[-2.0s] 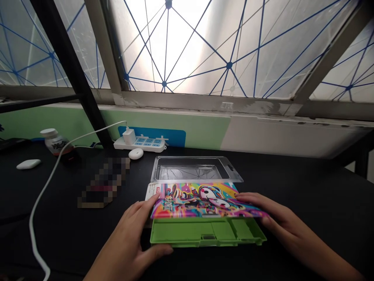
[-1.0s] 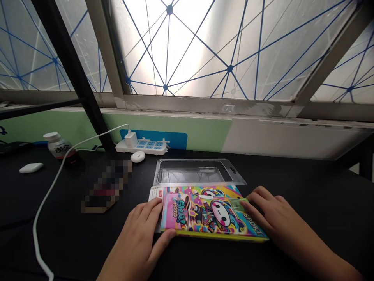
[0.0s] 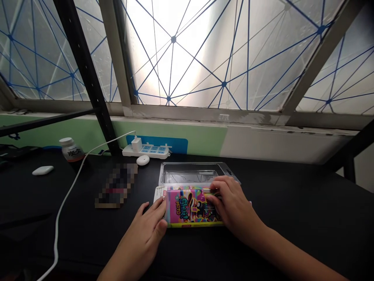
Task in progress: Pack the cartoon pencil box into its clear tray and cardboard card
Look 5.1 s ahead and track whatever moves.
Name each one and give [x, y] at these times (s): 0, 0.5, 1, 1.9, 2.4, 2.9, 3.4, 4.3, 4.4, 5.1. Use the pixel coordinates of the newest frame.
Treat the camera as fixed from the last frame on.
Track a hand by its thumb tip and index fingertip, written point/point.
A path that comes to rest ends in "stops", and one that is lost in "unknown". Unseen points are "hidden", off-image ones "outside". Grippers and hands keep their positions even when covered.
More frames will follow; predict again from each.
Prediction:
green cartoon pencil box: [200, 208] [206, 213] [207, 207] [203, 165] [198, 172] [205, 173] [191, 172] [191, 178] [192, 178] [197, 184]
clear plastic tray: [196, 173] [196, 173] [196, 173] [196, 173] [196, 173] [206, 174] [192, 173] [192, 179] [192, 179] [198, 185]
printed cardboard backing card: [190, 187] [190, 187] [190, 187] [190, 187] [190, 187] [204, 202] [216, 206] [244, 188] [245, 188] [251, 194]
left hand: [168, 218]/[173, 195] [170, 223]/[170, 195] [162, 217]/[168, 193] [182, 169]/[177, 156] [182, 178]/[174, 166] [206, 172]/[200, 161] [191, 172]/[188, 161] [190, 178]/[188, 166] [190, 178]/[188, 166] [197, 184]/[196, 171]
right hand: [211, 194]/[210, 193] [265, 272]/[241, 211] [249, 218]/[239, 196] [229, 176]/[227, 163] [225, 182]/[220, 172] [219, 225]/[205, 199] [221, 201]/[218, 192] [241, 175]/[249, 184] [241, 175]/[245, 183] [234, 177]/[236, 184]

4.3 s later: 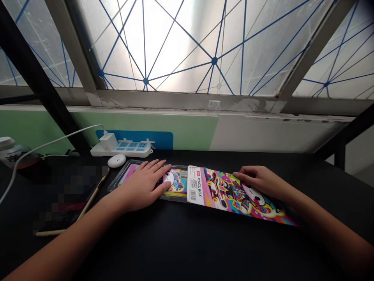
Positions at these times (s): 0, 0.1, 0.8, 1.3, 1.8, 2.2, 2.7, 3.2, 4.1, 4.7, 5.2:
green cartoon pencil box: [174, 182] [174, 182] [181, 190] [181, 192] [181, 191] [179, 191] [174, 194] [175, 195] [190, 183] [201, 174] [194, 184]
clear plastic tray: [174, 184] [175, 185] [181, 193] [182, 195] [181, 195] [177, 195] [178, 198] [177, 199] [191, 184] [201, 174] [193, 186]
printed cardboard backing card: [237, 194] [237, 194] [246, 206] [259, 201] [260, 199] [235, 206] [243, 206] [246, 206] [199, 199] [200, 187] [195, 203]
left hand: [171, 183]/[171, 166] [171, 183]/[171, 167] [179, 192]/[180, 173] [179, 192]/[179, 173] [179, 192]/[179, 173] [184, 194]/[184, 175] [164, 160]/[169, 160] [144, 150]/[157, 154] [172, 179]/[166, 178] [175, 184]/[167, 181] [180, 198]/[177, 172]
right hand: [233, 174]/[242, 183] [233, 174]/[238, 181] [225, 178]/[228, 185] [235, 174]/[241, 182] [240, 170]/[245, 178] [220, 180]/[227, 189] [226, 182]/[231, 188] [227, 188]/[224, 179] [218, 191]/[218, 180] [231, 185]/[239, 183] [229, 202]/[227, 208]

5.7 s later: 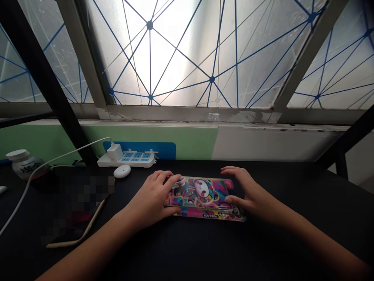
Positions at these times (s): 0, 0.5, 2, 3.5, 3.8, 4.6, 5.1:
green cartoon pencil box: [198, 194] [198, 193] hidden [178, 188] [173, 181] [185, 187] [180, 188]
clear plastic tray: [200, 196] [199, 193] hidden [178, 191] [174, 182] [187, 188] [182, 187]
printed cardboard backing card: [202, 214] [198, 175] [202, 197] [246, 199] [233, 175] [184, 235] [176, 221]
left hand: [177, 208]/[182, 178] [181, 196]/[175, 166] [184, 208]/[177, 172] [171, 192]/[173, 177] [166, 184]/[166, 172] [175, 190]/[177, 177] [171, 185]/[173, 178]
right hand: [223, 197]/[221, 177] [224, 202]/[225, 174] [236, 221]/[219, 196] [222, 201]/[202, 188] [250, 185]/[222, 172] [143, 266]/[134, 234] [188, 186]/[188, 185]

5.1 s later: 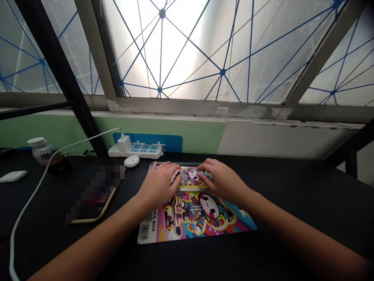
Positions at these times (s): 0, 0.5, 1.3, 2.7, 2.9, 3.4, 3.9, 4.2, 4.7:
green cartoon pencil box: [189, 178] [190, 176] [202, 214] [203, 225] [206, 220] [198, 226] [194, 224] [197, 230] [204, 229]
left hand: [181, 175]/[182, 168] [182, 176]/[179, 166] [172, 222]/[187, 210] [159, 233]/[158, 206] [162, 233]/[162, 214] [162, 237]/[155, 196] [164, 243]/[159, 196] [144, 243]/[157, 206] [149, 232]/[155, 202]
right hand: [197, 176]/[196, 176] [199, 179]/[202, 170] [240, 223]/[224, 209] [245, 248]/[235, 212] [245, 224]/[239, 203] [209, 214]/[204, 204] [197, 207]/[199, 203] [224, 273]/[223, 260] [254, 244]/[239, 213]

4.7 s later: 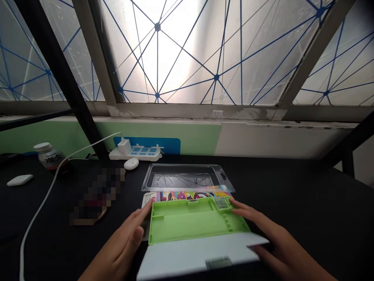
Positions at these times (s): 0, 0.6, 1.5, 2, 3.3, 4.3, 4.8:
green cartoon pencil box: [198, 226] [199, 203] [188, 178] [178, 173] [184, 191] [185, 192] [189, 193]
clear plastic tray: [186, 177] [186, 177] [191, 179] [180, 174] [184, 193] [185, 194] [193, 195]
printed cardboard backing card: [184, 196] [184, 196] [185, 215] [200, 212] [246, 202] [260, 201] [251, 200]
left hand: [145, 229]/[152, 202] [161, 214]/[152, 179] [176, 179]/[172, 167] [169, 175]/[165, 164] [180, 193]/[183, 179] [181, 193]/[183, 179] [178, 176]/[181, 175]
right hand: [246, 241]/[232, 211] [241, 220]/[235, 192] [202, 226]/[190, 211] [209, 216]/[205, 208] [223, 183]/[226, 188] [231, 179]/[234, 184] [227, 181]/[229, 186]

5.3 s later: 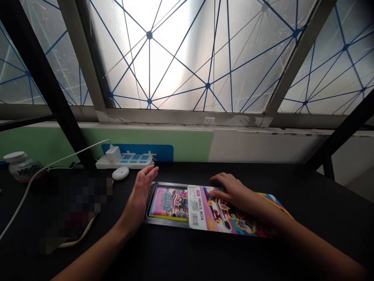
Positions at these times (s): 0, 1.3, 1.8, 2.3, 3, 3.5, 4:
green cartoon pencil box: [172, 204] hidden hidden hidden hidden [190, 202] [192, 199]
clear plastic tray: [178, 206] hidden hidden hidden [194, 184] [191, 204] [193, 201]
printed cardboard backing card: [235, 212] [194, 203] [196, 205] [198, 205] [194, 203] [193, 223] [194, 222]
left hand: [141, 171]/[154, 165] [155, 181]/[150, 173] [161, 179]/[161, 175] [176, 200]/[176, 187] [174, 200]/[171, 184] [182, 221]/[177, 201] [174, 217]/[175, 187]
right hand: [209, 191]/[209, 183] [216, 187]/[215, 184] [219, 188]/[223, 184] [217, 190]/[218, 187] [204, 205]/[214, 190] [213, 218]/[207, 216] [213, 209]/[208, 189]

